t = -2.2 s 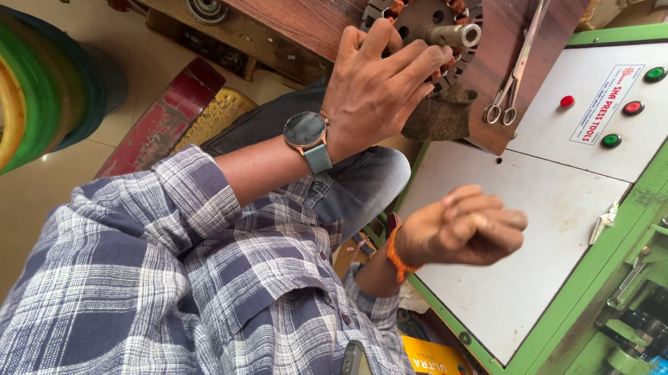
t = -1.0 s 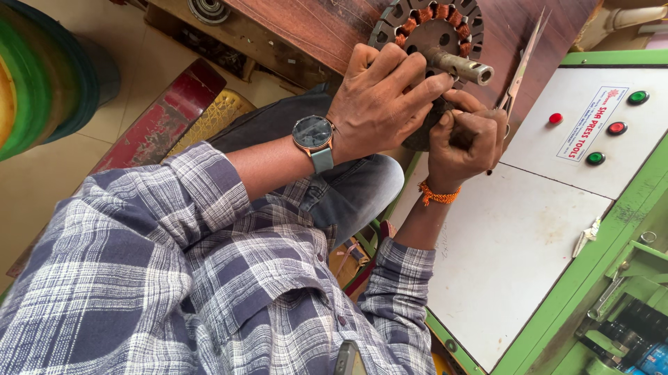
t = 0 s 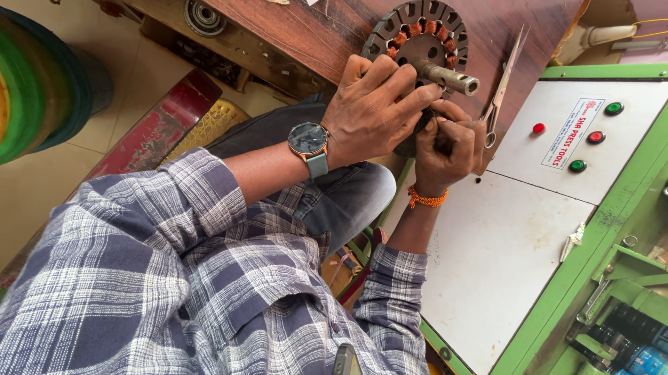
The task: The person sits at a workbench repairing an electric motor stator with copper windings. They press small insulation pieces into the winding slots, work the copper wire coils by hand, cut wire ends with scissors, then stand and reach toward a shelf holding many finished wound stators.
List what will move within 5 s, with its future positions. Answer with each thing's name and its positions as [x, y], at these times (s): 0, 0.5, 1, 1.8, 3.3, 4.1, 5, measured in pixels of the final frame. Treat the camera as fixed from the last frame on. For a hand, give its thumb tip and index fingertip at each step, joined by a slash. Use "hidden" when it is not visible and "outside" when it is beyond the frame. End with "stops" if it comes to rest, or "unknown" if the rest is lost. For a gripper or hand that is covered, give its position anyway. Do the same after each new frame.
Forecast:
round motor stator with copper windings and shaft: [417, 60] [418, 61] [420, 60] [420, 58] [422, 62] [432, 62] [425, 64]
left hand: [419, 108]/[435, 84] [421, 107]/[439, 86] [422, 109]/[431, 89] [423, 105]/[417, 109] [411, 102]/[416, 105] [420, 112]/[424, 111] [419, 111]/[428, 106]
right hand: [429, 112]/[441, 124] [427, 117]/[437, 121] [430, 119]/[440, 119] [421, 157]/[451, 132] [449, 158]/[461, 119] [418, 200]/[408, 168] [451, 159]/[465, 143]

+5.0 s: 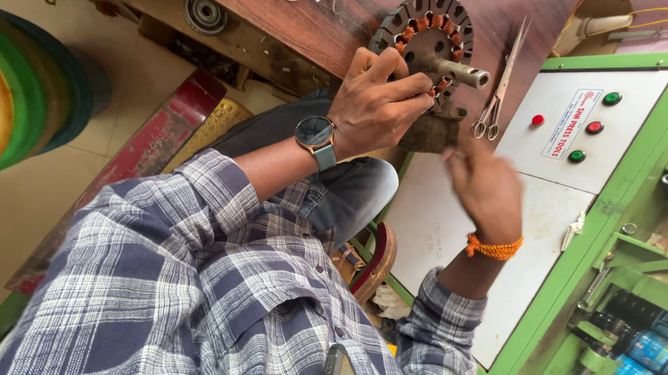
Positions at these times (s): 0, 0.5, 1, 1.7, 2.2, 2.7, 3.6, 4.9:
round motor stator with copper windings and shaft: [424, 55] [421, 51] [415, 50] [415, 49] [416, 48] [418, 51] [416, 48] [447, 12]
dark olive rag: [431, 131] [431, 131] [431, 131] [431, 131] [431, 131] [431, 131] [431, 131] [402, 80]
left hand: [418, 104]/[428, 99] [423, 100]/[425, 94] [411, 101]/[418, 91] [413, 98]/[420, 90] [412, 100]/[419, 94] [415, 104]/[420, 93] [412, 98]/[413, 93] [530, 4]/outside
right hand: [452, 153]/[466, 136] [470, 138]/[494, 108] [461, 144]/[499, 100] [463, 145]/[493, 101] [517, 156]/[522, 136] [431, 112]/[431, 111] [545, 207]/[540, 206] [459, 52]/[470, 43]

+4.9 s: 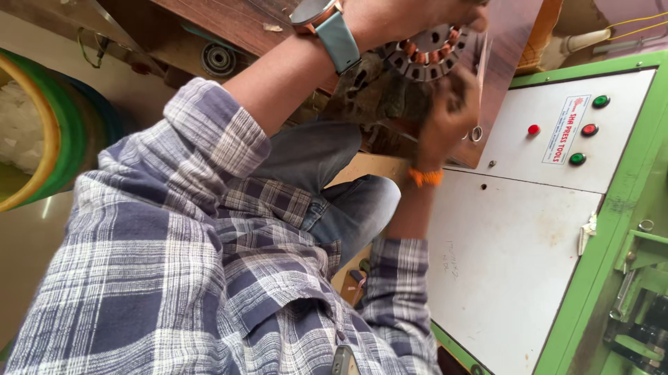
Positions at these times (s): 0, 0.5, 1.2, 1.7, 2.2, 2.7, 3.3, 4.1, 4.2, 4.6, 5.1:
round motor stator with copper windings and shaft: [426, 31] [398, 62] [401, 54] [412, 62] stops
steel scissors: [481, 78] [481, 78] [478, 99] [444, 184] [356, 234] [351, 236] [353, 216] [361, 142] [347, 156] [355, 146] [373, 221]
left hand: [500, 17]/[500, 11] [442, 70]/[438, 52] [429, 68]/[405, 57] [384, 120]/[381, 117] [361, 119]/[367, 131] [346, 130]/[354, 137] [341, 158]/[347, 166] [338, 153]/[347, 162] [337, 155]/[349, 163] [340, 157]/[350, 166] [366, 212]/[381, 200]
right hand: [447, 70]/[457, 62] [490, 148]/[491, 146] [473, 121]/[503, 94] [477, 209]/[481, 206] [369, 233]/[367, 229] [365, 240]/[364, 238] [372, 211]/[373, 199] [370, 150]/[368, 140] [365, 154]/[362, 142] [376, 147]/[373, 136] [398, 202]/[393, 195]

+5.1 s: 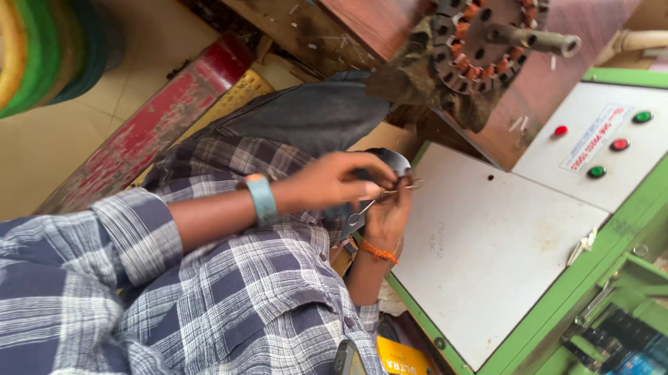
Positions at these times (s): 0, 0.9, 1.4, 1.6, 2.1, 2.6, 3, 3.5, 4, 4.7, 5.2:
steel scissors: [378, 198] [404, 200] [462, 178] [449, 144] [446, 132] [426, 159] [484, 152] [554, 76] stops
left hand: [376, 190]/[393, 179] [421, 147]/[435, 140] [411, 148]/[422, 152] [413, 148]/[424, 156] [402, 143]/[413, 149] [397, 149]/[409, 151] [392, 191]/[403, 192] [367, 131]/[371, 127] [386, 38]/[400, 13] [400, 25]/outside [403, 54]/[438, 43]
right hand: [402, 177]/[398, 169] [404, 193]/[406, 180] [453, 174]/[458, 161] [455, 150]/[454, 129] [444, 139]/[444, 121] [430, 146]/[430, 133] [487, 149]/[485, 142] [558, 129]/[549, 119] [438, 204]/[435, 195] [424, 197]/[421, 189] [405, 250]/[387, 242]

